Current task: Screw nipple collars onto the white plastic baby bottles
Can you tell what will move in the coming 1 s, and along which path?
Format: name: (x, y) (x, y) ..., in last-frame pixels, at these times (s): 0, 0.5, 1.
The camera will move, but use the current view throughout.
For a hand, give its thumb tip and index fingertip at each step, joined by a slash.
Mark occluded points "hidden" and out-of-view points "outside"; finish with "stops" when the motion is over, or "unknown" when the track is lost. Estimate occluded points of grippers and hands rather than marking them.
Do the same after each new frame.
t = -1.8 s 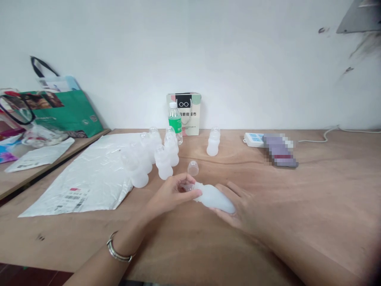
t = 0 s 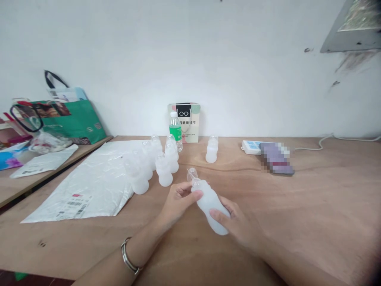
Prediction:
white plastic baby bottle: (213, 209) (223, 193) (219, 197)
translucent nipple collar: (196, 184) (213, 171) (206, 175)
clear dome bottle cap: (192, 173) (195, 171) (204, 169)
left hand: (203, 192)/(208, 185) (199, 172)/(197, 164) (210, 178)/(207, 157)
right hand: (210, 209)/(205, 207) (220, 194)/(215, 184) (215, 200)/(211, 189)

